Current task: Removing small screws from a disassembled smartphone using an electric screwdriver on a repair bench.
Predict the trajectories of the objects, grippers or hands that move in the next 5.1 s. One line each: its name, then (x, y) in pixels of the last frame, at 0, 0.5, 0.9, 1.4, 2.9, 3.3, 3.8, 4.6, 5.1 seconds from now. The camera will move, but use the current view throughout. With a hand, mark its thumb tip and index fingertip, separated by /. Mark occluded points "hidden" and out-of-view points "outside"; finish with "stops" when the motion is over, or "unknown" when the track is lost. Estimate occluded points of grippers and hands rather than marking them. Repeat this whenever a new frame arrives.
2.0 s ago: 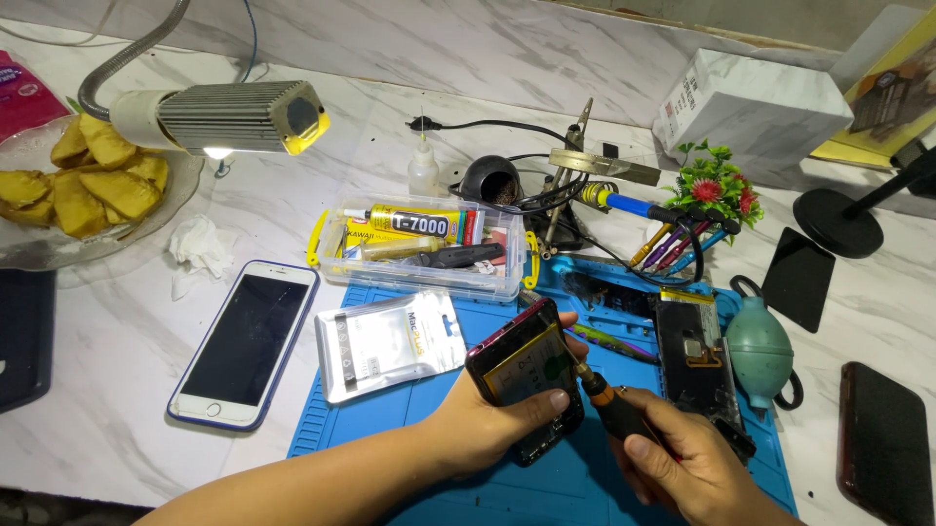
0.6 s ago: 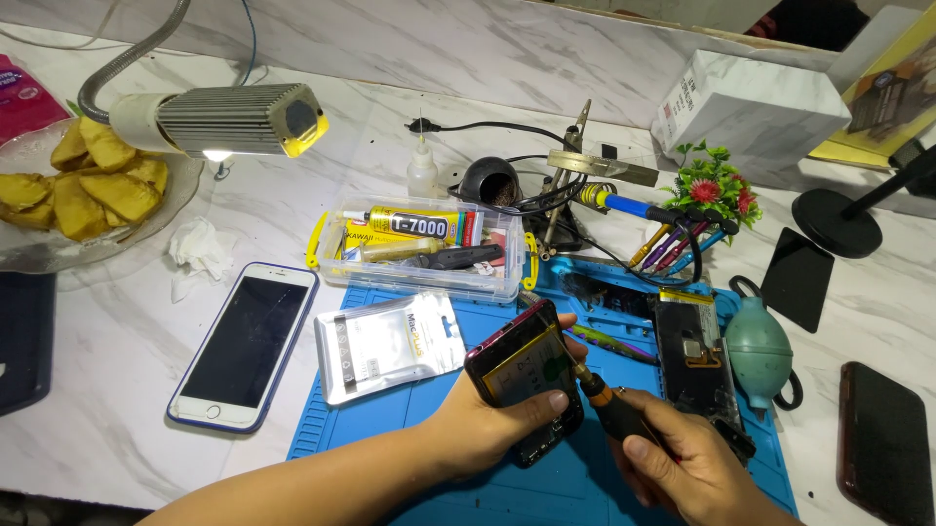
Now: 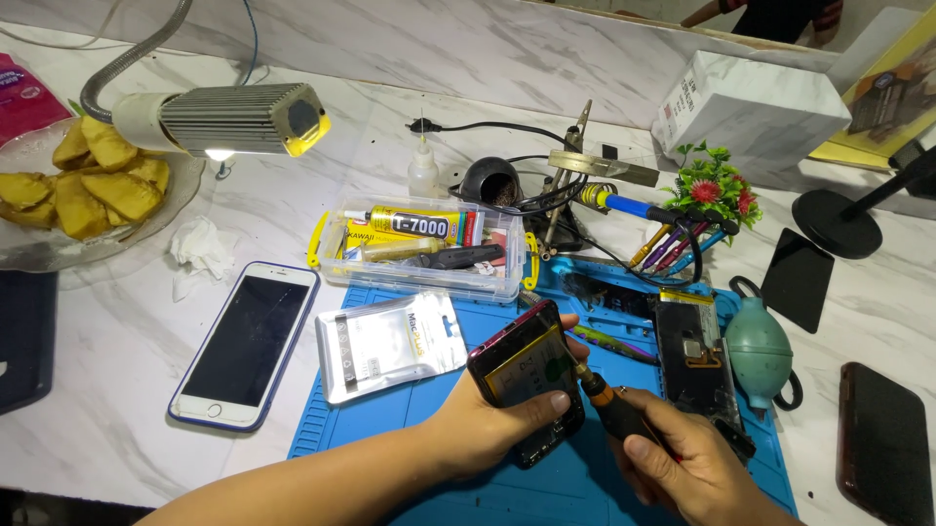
opened smartphone with exposed battery: (526, 383) (529, 382) (534, 396) (537, 423) (523, 389) (549, 390) (593, 398) (527, 403) (529, 404)
black and orange electric screwdriver: (622, 418) (614, 432) (635, 444) (695, 426) (662, 413) (667, 398) (711, 370) (743, 419) (728, 426)
left hand: (563, 398)/(570, 320) (565, 399)/(572, 320) (530, 378)/(571, 326) (479, 338)/(595, 356) (525, 343)/(554, 331) (559, 377)/(580, 357) (572, 416)/(596, 396) (552, 369)/(562, 346) (557, 375)/(560, 362)
right hand: (627, 435)/(599, 392) (618, 448)/(588, 402) (638, 459)/(595, 411) (702, 426)/(663, 380) (632, 449)/(628, 397) (624, 436)/(635, 385) (671, 405)/(676, 365) (717, 422)/(731, 404) (703, 430)/(718, 407)

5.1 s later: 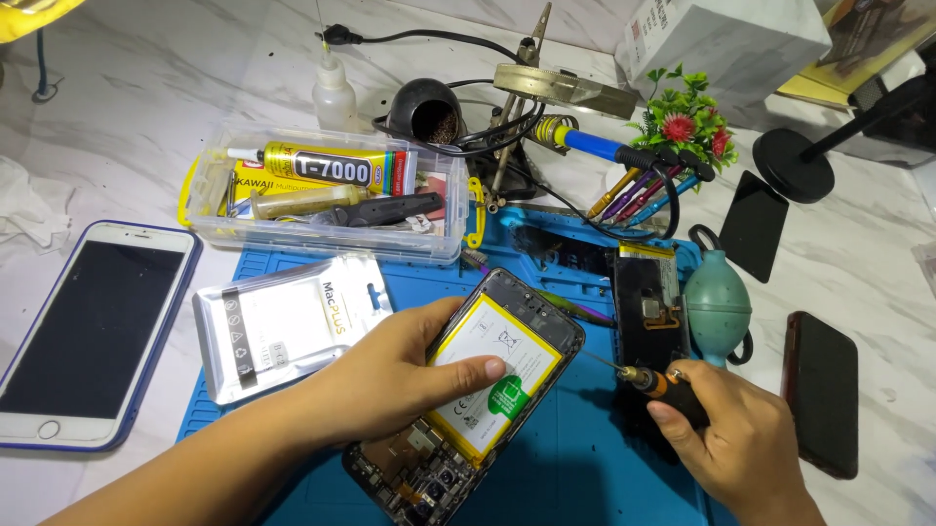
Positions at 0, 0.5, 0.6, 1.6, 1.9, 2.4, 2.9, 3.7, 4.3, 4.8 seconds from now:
opened smartphone with exposed battery: (468, 400) (465, 398) (465, 399) (443, 430) (440, 432) stops
black and orange electric screwdriver: (683, 397) (676, 399) (675, 399) (717, 405) (712, 401) (707, 400) (702, 400) (702, 399) (720, 398) (698, 402)
left hand: (502, 367)/(506, 345) (499, 365)/(503, 341) (500, 364)/(504, 340) (485, 408)/(491, 396) (485, 412)/(494, 399) (485, 411)/(490, 399) (484, 415)/(489, 402) (484, 424)/(493, 406) stops
right hand: (658, 404)/(673, 376) (651, 404)/(664, 373) (650, 406)/(663, 374) (675, 438)/(734, 377) (674, 430)/(729, 373) (668, 433)/(724, 376) (665, 431)/(719, 373) (665, 431)/(713, 369) (687, 432)/(722, 372) (660, 434)/(709, 375)

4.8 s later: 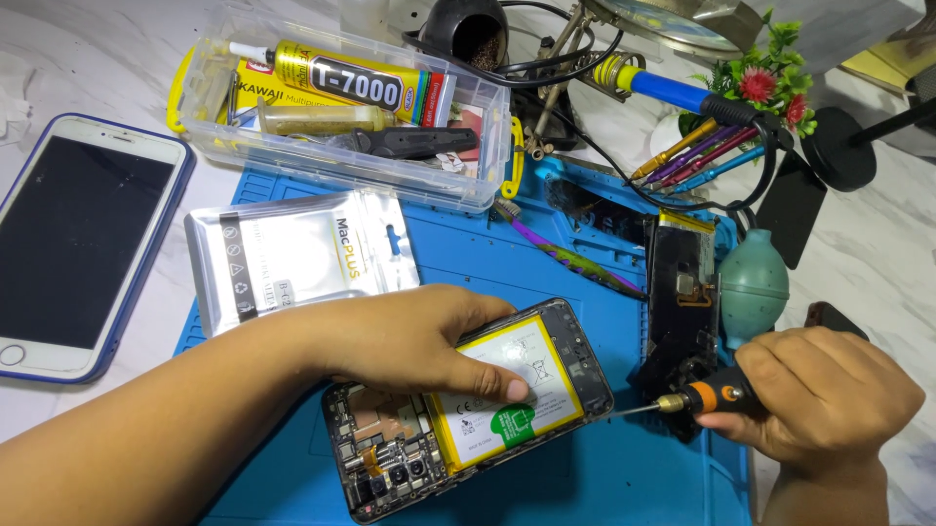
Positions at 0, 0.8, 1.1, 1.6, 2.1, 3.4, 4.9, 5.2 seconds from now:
black and orange electric screwdriver: (733, 392) (722, 391) (718, 393) (721, 394) (713, 393) (708, 389) (702, 391) (700, 393)
right hand: (691, 421)/(745, 364) (682, 423)/(732, 361) (687, 430)/(728, 362) (685, 429)/(729, 362) (676, 424)/(722, 364) (673, 421)/(716, 358) (666, 424)/(712, 361) (662, 429)/(711, 363)

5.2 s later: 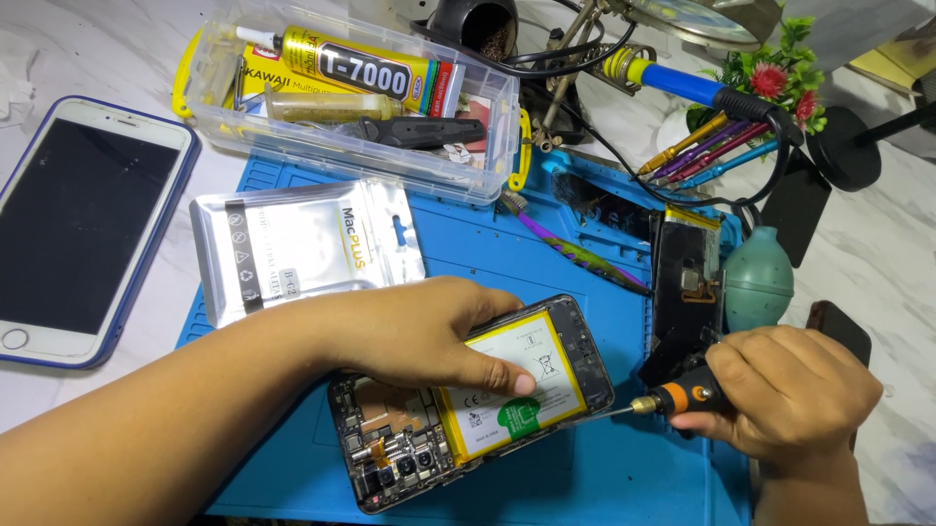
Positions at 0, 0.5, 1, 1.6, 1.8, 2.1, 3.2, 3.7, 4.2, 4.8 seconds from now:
black and orange electric screwdriver: (703, 390) (697, 391) (692, 392) (689, 395) (688, 394) (686, 396) (680, 395) (675, 396) (669, 395) (664, 395)
right hand: (666, 425)/(715, 360) (659, 425)/(707, 363) (654, 424)/(702, 362) (656, 427)/(699, 366) (649, 429)/(698, 367) (648, 429)/(697, 367) (645, 432)/(691, 366) (642, 433)/(689, 367) (633, 431)/(682, 366) (628, 430)/(676, 364)

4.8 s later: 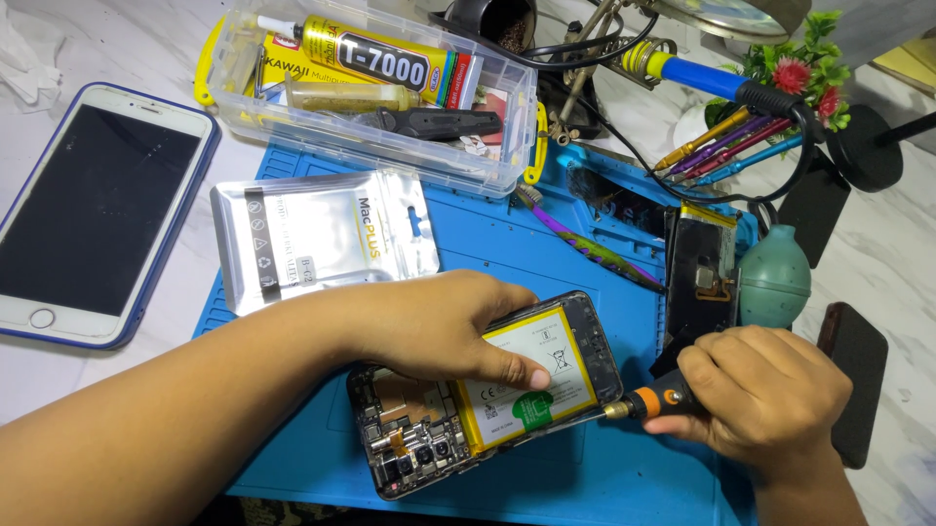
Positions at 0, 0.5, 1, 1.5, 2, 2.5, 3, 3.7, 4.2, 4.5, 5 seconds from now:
opened smartphone with exposed battery: (483, 393) (482, 393) (482, 393) (482, 393) (484, 394) (484, 394) (485, 393) (487, 393) (488, 393) (490, 389) (519, 355)
black and orange electric screwdriver: (677, 394) (683, 392) (685, 391) (690, 390) (682, 394) (677, 395) (674, 395) (667, 396) (691, 401) (692, 387) (773, 388)
left hand: (542, 387)/(532, 358) (544, 385)/(530, 357) (542, 387)/(532, 359) (542, 387)/(532, 356) (545, 390)/(531, 357) (543, 390)/(536, 355) (545, 388)/(532, 356) (548, 389)/(532, 356) (545, 379)/(539, 343) (545, 367)/(542, 344) (548, 355)/(544, 284)
right hand: (640, 429)/(690, 364) (646, 428)/(700, 364) (646, 427)/(702, 361) (649, 427)/(707, 362) (644, 432)/(698, 364) (640, 433)/(694, 366) (636, 434)/(688, 365) (632, 435)/(683, 369) (654, 435)/(691, 367) (653, 419)/(699, 361) (733, 416)/(747, 348)

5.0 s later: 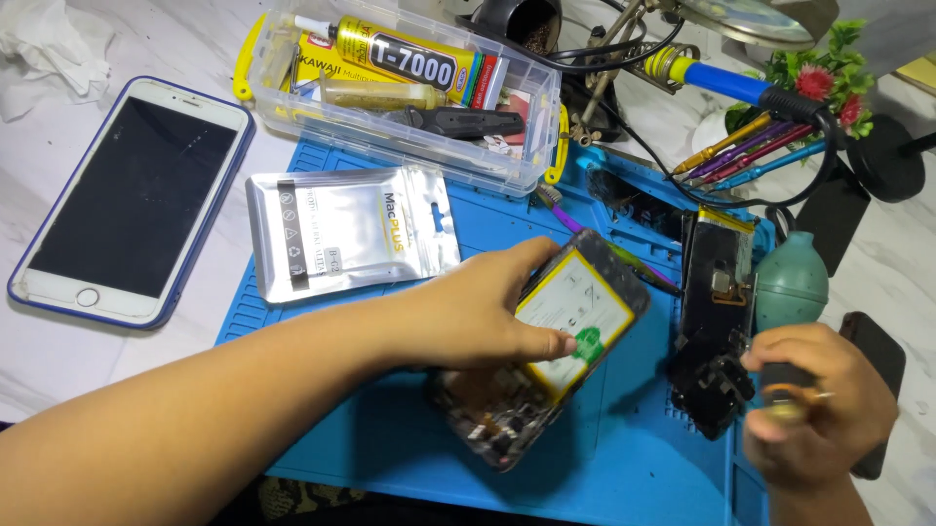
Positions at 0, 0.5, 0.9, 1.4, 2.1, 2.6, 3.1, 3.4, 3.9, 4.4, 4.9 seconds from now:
opened smartphone with exposed battery: (537, 351) (576, 348) (591, 356) (597, 359) (598, 359) (564, 351) (540, 348) (525, 356) (525, 362) (524, 368) (522, 370)
black and orange electric screwdriver: (790, 392) (717, 351) (720, 359) (742, 355) (763, 369) (757, 369) (754, 378) (771, 366) (729, 369) (712, 369) (703, 371)
left hand: (566, 351)/(563, 283) (586, 355)/(580, 278) (593, 380)/(574, 313) (599, 378)/(593, 297) (598, 367)/(584, 320) (588, 322)/(591, 273) (574, 324)/(592, 274) (564, 332)/(578, 278) (570, 345)/(576, 318) (565, 352)/(578, 322) (565, 356)/(576, 321)
right hand: (749, 417)/(764, 352) (637, 372)/(671, 357) (631, 376)/(679, 355) (658, 381)/(695, 361) (687, 395)/(714, 384) (671, 401)/(714, 380) (721, 399)/(719, 367) (752, 395)/(790, 348) (704, 402)/(750, 343) (689, 401)/(731, 343) (679, 402)/(718, 344)

